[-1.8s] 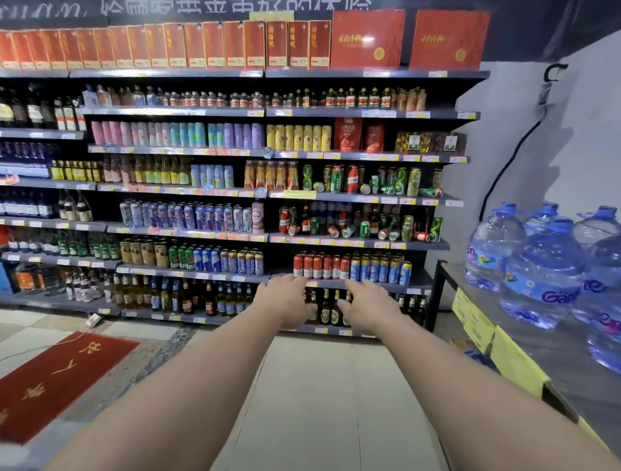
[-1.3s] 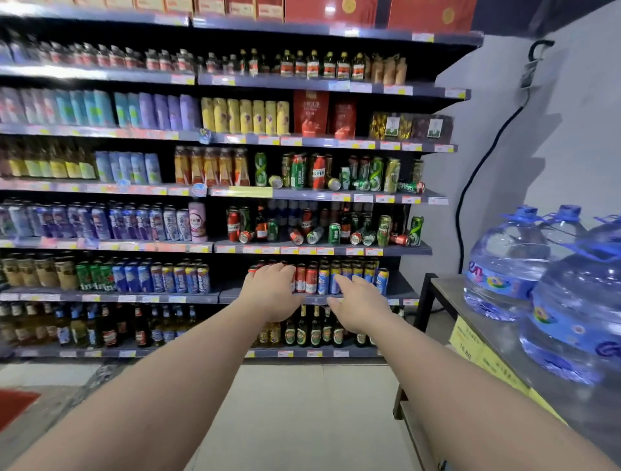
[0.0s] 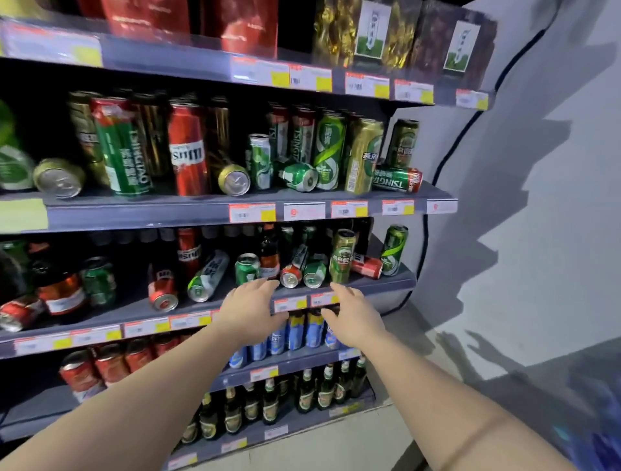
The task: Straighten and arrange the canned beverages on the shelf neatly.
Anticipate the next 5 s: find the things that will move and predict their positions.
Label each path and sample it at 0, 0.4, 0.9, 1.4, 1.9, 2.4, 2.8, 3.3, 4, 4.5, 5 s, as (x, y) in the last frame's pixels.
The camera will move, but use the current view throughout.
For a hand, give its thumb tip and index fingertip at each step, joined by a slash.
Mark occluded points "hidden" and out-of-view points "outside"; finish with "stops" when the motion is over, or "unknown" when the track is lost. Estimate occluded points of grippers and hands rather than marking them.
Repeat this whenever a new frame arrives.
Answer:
gold Yanjing beer can: (343, 256) (343, 256) (341, 254) (342, 238) (308, 177) (268, 153) (271, 151) (301, 155) (299, 164) stops
green Sprite can: (298, 176) (298, 176) (298, 176) (298, 176) (299, 174) (300, 171) (312, 167) (348, 165) (332, 161) (341, 171) (352, 246)
green Sprite can: (260, 161) (260, 161) (260, 161) (260, 161) (260, 161) (260, 161) (260, 161) (260, 161) (262, 156) (279, 164) (296, 277)
left hand: (290, 309)/(277, 274) (331, 264)/(318, 244) (339, 270)/(323, 250) (351, 255)/(344, 231) (322, 191)/(304, 168) (290, 163)/(270, 145) (293, 159)/(272, 143) (318, 156)/(290, 149) (275, 148)/(245, 127) (299, 159)/(276, 135) (310, 270)/(289, 253)
right hand: (323, 305)/(332, 279) (350, 260)/(361, 238) (335, 256)/(344, 247) (338, 248)/(340, 218) (315, 170)/(318, 156) (288, 177)/(311, 172) (300, 175)/(320, 160) (340, 164)/(364, 141) (328, 158)/(343, 138) (344, 168)/(350, 149) (344, 254)/(351, 242)

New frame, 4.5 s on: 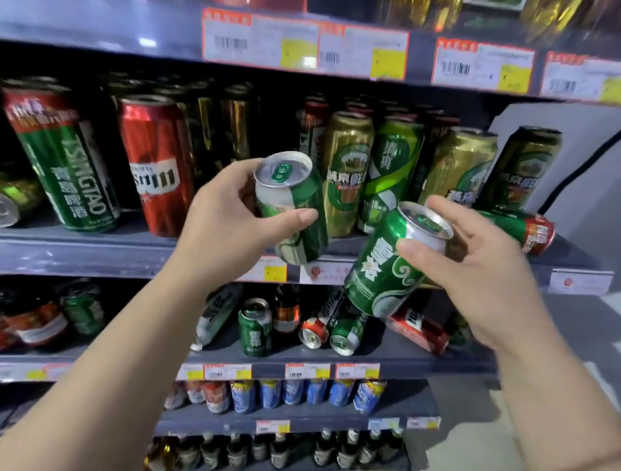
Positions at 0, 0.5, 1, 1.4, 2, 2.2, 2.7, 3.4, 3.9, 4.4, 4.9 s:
green Sprite can: (397, 260) (401, 351) (385, 326) stops
green Sprite can: (292, 208) (314, 355) (294, 348) (292, 333) (296, 329) (296, 329) (293, 330) (283, 331) (289, 335) (306, 324) (307, 329)
green Sprite can: (348, 330) (348, 330) (348, 330) (349, 326) (346, 327) (348, 326) (351, 311) (352, 318) stops
green and red Tsingtao can: (321, 320) (321, 320) (321, 320) (321, 320) (321, 320) (321, 320) (321, 320) (317, 320) (320, 313) (328, 306) (327, 297)
red Wusu beer can: (419, 328) (419, 328) (419, 328) (419, 328) (419, 328) (419, 328) (419, 328) (419, 328) (419, 328) (419, 328) (408, 318)
left hand: (318, 215)/(285, 164) (332, 362)/(307, 321) (313, 349)/(284, 320) (309, 339)/(282, 309) (312, 334)/(278, 307) (312, 335)/(277, 308) (306, 341)/(280, 313) (296, 342)/(270, 313) (303, 350)/(273, 323) (316, 335)/(289, 311) (306, 349)/(281, 331)
right hand: (404, 253)/(423, 193) (390, 344)/(404, 320) (372, 317)/(395, 313) (341, 349)/(341, 322) (364, 311)/(360, 322) (365, 307)/(359, 304) (348, 322)/(349, 308) (320, 326)/(321, 309) (337, 288)/(331, 304) (314, 292)/(335, 283) (407, 326)/(425, 316)

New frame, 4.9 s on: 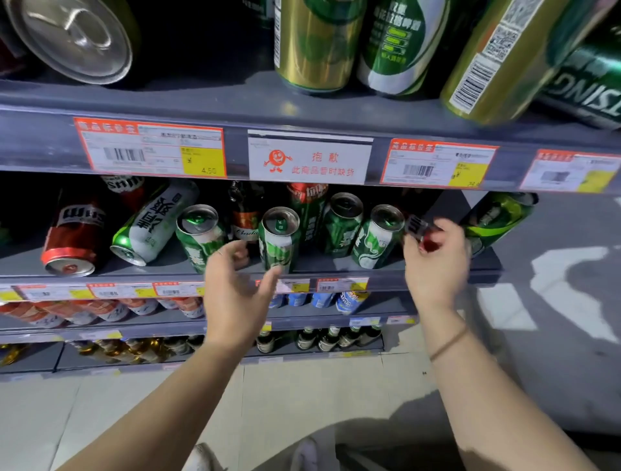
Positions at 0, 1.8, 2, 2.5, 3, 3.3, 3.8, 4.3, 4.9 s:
red Wusu beer can: (425, 233) hidden (420, 221) stops
tall green Snow beer can: (154, 222) hidden (157, 217) (143, 207) (142, 220) stops
red Wusu beer can: (76, 236) (76, 236) (76, 236) (76, 236) (84, 224) (43, 225) (52, 204) (36, 221) (36, 221)

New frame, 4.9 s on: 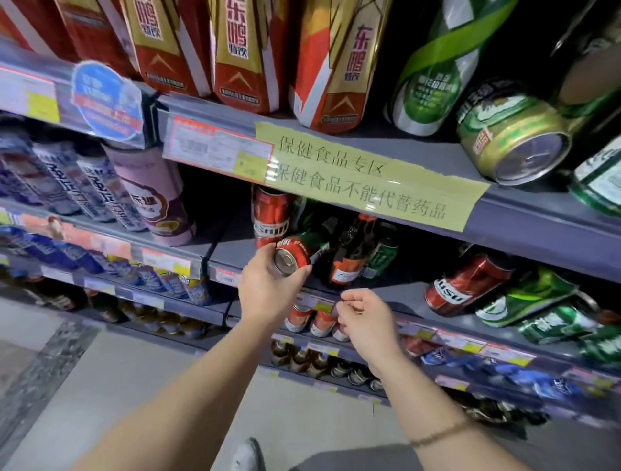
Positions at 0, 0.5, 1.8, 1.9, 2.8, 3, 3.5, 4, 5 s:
gold Yanjing beer can: (509, 134) (509, 134) (576, 66) (619, 22) (591, 77) stops
left hand: (307, 262)/(278, 246) (331, 232)/(307, 215) (568, 105)/(554, 34) outside/(597, 30) outside outside outside outside outside
right hand: (337, 302)/(337, 297) (344, 280)/(346, 266) outside outside outside outside outside outside outside

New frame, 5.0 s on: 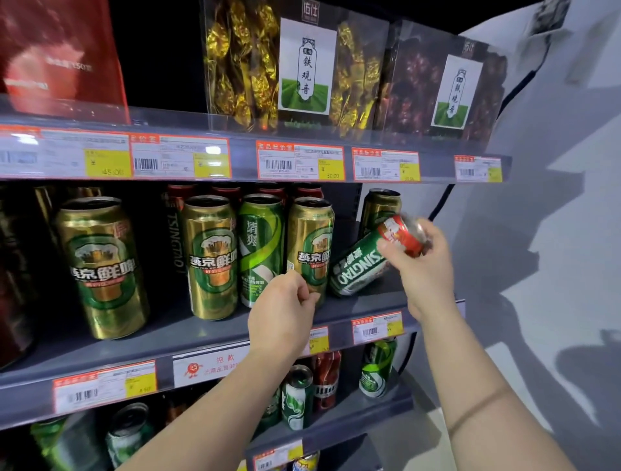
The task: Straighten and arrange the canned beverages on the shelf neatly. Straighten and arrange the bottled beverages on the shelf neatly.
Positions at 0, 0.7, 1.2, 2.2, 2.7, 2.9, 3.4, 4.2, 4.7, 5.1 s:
red Wusu beer can: (326, 379) (326, 379) (326, 379) (326, 379) (326, 379) (326, 379) (326, 379) (330, 375) (339, 420) (297, 455)
green and red Tsingtao can: (376, 255) (351, 259) stops
brown beer bottle with red cap: outside outside outside outside outside outside outside (397, 398) (391, 382) (345, 370)
left hand: (313, 289)/(300, 302) (256, 304)/(245, 293) outside outside outside outside outside (349, 358)/(320, 339) (346, 437)/(344, 386) outside/(303, 414)
right hand: (377, 243)/(410, 219) (320, 281)/(343, 268) outside outside outside outside outside (371, 414)/(389, 381) (364, 395)/(384, 379) (326, 371)/(348, 354)

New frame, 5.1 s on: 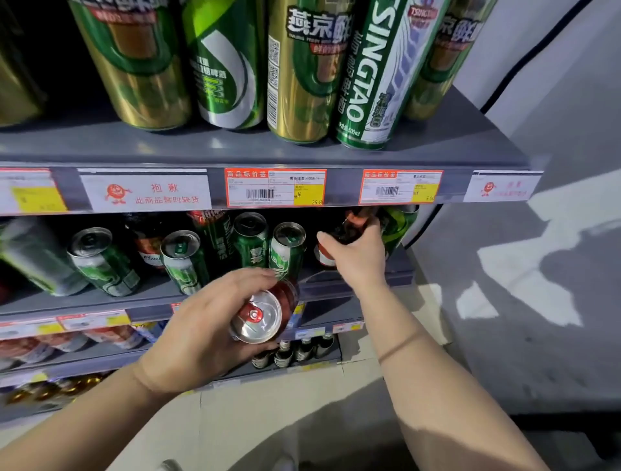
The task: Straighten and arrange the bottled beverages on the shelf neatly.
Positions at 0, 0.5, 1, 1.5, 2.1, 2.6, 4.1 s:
red Wusu beer can: (264, 311) (228, 302) (212, 309) (141, 332) outside outside outside
tall green Snow beer can: (41, 256) (41, 256) (41, 256) (41, 256) (41, 256) (41, 256) outside
brown beer bottle with red cap: (344, 236) (330, 233) (330, 233) (330, 233) (330, 233) (330, 233) hidden
tall green Snow beer can: (398, 225) (398, 225) (389, 233) (343, 292) outside outside outside
left hand: (284, 337)/(277, 273) (259, 339)/(224, 259) (238, 332)/(200, 264) (173, 340)/(128, 286) outside outside outside
right hand: (321, 233)/(352, 220) (323, 240)/(356, 226) (375, 227)/(411, 207) (310, 307)/(352, 273) outside outside outside

